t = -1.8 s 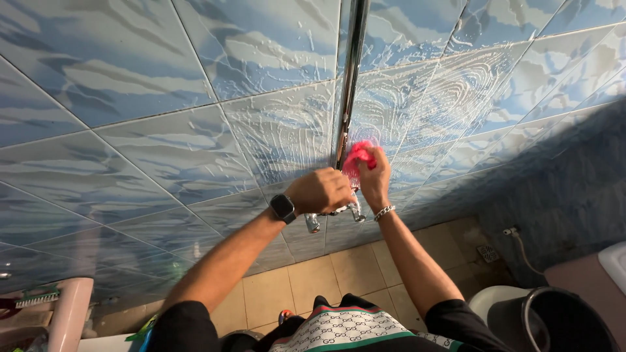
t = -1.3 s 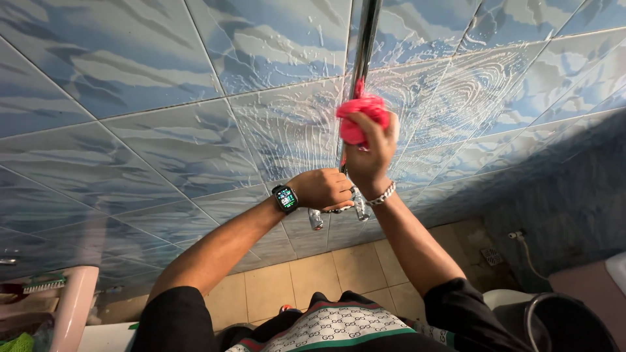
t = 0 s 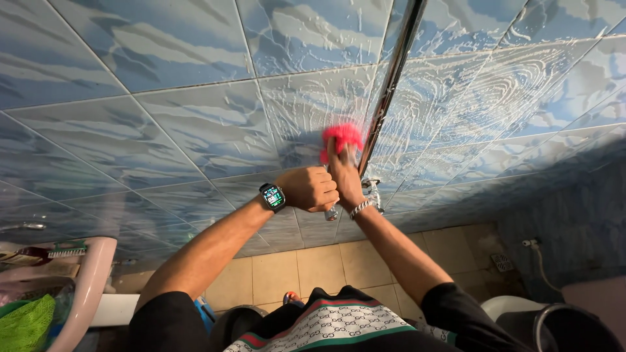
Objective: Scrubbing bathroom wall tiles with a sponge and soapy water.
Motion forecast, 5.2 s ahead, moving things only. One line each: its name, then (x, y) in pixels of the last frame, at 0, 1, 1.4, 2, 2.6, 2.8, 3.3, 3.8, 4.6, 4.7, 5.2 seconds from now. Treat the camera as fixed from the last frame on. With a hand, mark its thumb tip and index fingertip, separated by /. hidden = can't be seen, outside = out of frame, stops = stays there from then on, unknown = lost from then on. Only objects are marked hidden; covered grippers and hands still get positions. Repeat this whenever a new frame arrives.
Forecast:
pink mesh sponge: (341, 141) (318, 152) (279, 164) (319, 99) (288, 137) (323, 140) (388, 112) (363, 105) (350, 176) (350, 177) (353, 171)
left hand: (334, 200)/(322, 195) (330, 219)/(330, 215) (332, 223)/(335, 216) (335, 227)/(342, 209) (339, 224)/(345, 203) (336, 224)/(341, 203) (338, 220)/(339, 193) (338, 217)/(338, 191) (339, 219)/(342, 196) stops
right hand: (333, 170)/(333, 138) (320, 160)/(318, 143) (279, 173)/(266, 164) (316, 122)/(307, 90) (293, 162)/(278, 143) (321, 166)/(305, 143) (378, 124)/(395, 96) (365, 103)/(384, 89) (348, 174)/(353, 171) (347, 176)/(353, 173) (347, 175)/(348, 165)

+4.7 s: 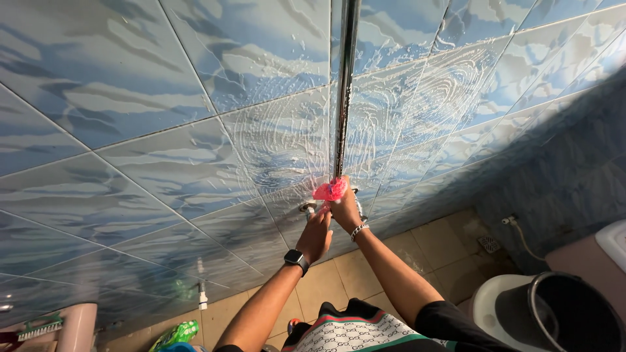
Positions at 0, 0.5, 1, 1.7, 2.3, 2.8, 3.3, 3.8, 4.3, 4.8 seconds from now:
pink mesh sponge: (332, 191) (333, 185) (327, 133) (327, 190) (345, 163) (318, 95) (323, 165) (326, 178) (323, 120) (326, 191)
right hand: (329, 191)/(333, 186) (328, 189)/(327, 181) (323, 132)/(329, 119) (326, 192)/(330, 186) (344, 162)/(343, 154) (321, 85)/(323, 73) (323, 163)/(322, 156) (322, 178)/(326, 171) (322, 117)/(321, 108) (326, 191)/(327, 185)

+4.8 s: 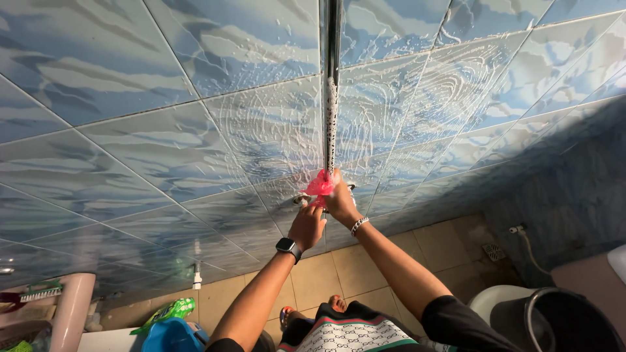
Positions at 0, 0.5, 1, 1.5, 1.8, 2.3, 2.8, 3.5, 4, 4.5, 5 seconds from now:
pink mesh sponge: (321, 185) (325, 167) (322, 117) (324, 183) (324, 190) (326, 118) (320, 93) (323, 186) (364, 181) (355, 196) (357, 193)
right hand: (321, 185)/(323, 178) (325, 161)/(323, 152) (326, 115)/(324, 98) (321, 182)/(325, 175) (323, 193)/(321, 180) (353, 92)/(329, 104) (327, 86)/(323, 77) (321, 192)/(321, 176) (370, 177)/(372, 170) (350, 188)/(348, 192) (348, 191)/(360, 191)

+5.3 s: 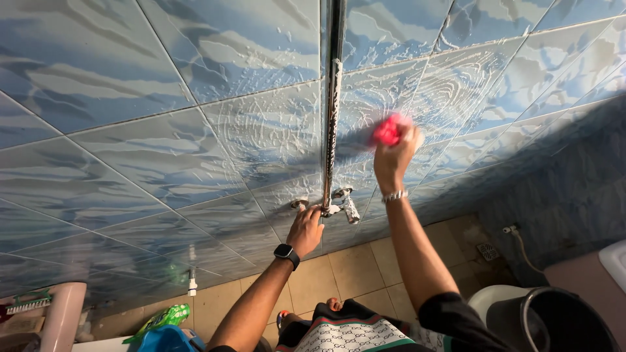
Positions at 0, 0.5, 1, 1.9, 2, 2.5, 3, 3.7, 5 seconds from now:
pink mesh sponge: (389, 130) (362, 82) (380, 112) (365, 122) (369, 106) (368, 131) (438, 71) (422, 56) (406, 123)
right hand: (384, 131)/(390, 128) (338, 115)/(345, 81) (349, 128)/(382, 96) (344, 147)/(356, 108) (342, 137)/(358, 94) (345, 142)/(374, 117) (402, 86)/(443, 59) (386, 79)/(418, 44) (382, 145)/(401, 108)

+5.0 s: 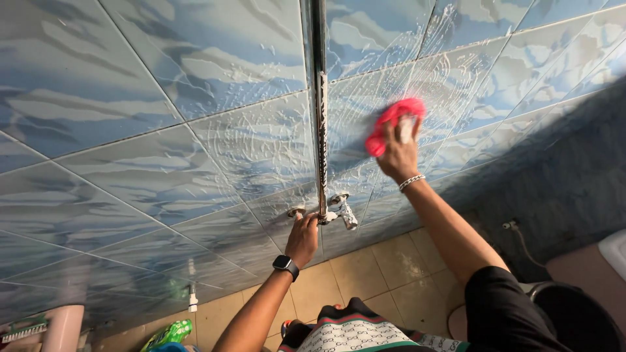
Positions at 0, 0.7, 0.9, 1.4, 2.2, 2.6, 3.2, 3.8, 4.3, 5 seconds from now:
pink mesh sponge: (396, 123) (373, 148) (390, 114) (395, 158) (332, 161) (322, 178) (328, 177) (324, 166) (307, 163) (295, 186)
left hand: (313, 227)/(318, 215) (315, 227)/(320, 217) (314, 228)/(319, 215) (315, 226)/(318, 214) (317, 226)/(319, 212) (317, 208)/(297, 187) (308, 190)/(312, 177) (304, 180)/(305, 164) (304, 172)/(301, 156) (283, 192)/(290, 181)
right hand: (375, 146)/(391, 109) (356, 153)/(390, 143) (357, 133)/(392, 104) (383, 157)/(407, 150) (331, 156)/(328, 152) (331, 166)/(320, 170) (331, 166)/(322, 173) (338, 155)/(331, 152) (320, 152)/(314, 160) (317, 158)/(314, 166)

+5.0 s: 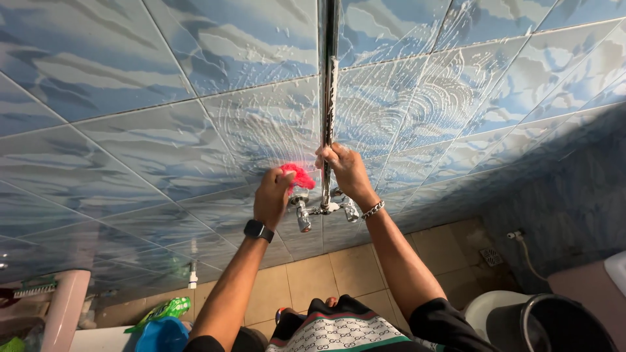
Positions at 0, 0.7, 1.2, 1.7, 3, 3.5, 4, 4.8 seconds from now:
pink mesh sponge: (297, 177) (302, 159) (278, 165) (296, 184) (309, 139) (303, 197) (302, 143) (350, 106)
left hand: (285, 181)/(292, 172) (295, 165)/(298, 159) (264, 171)/(267, 160) (290, 188)/(289, 182) (307, 149)/(313, 138) (294, 202)/(300, 197) (285, 148)/(289, 135) (319, 195)/(316, 170)
right hand: (322, 150)/(318, 158) (319, 160)/(323, 169) (321, 166)/(323, 174) (322, 166)/(322, 175) (323, 171)/(323, 177) (323, 171)/(325, 180) (322, 173)/(324, 180) (347, 107)/(360, 99)

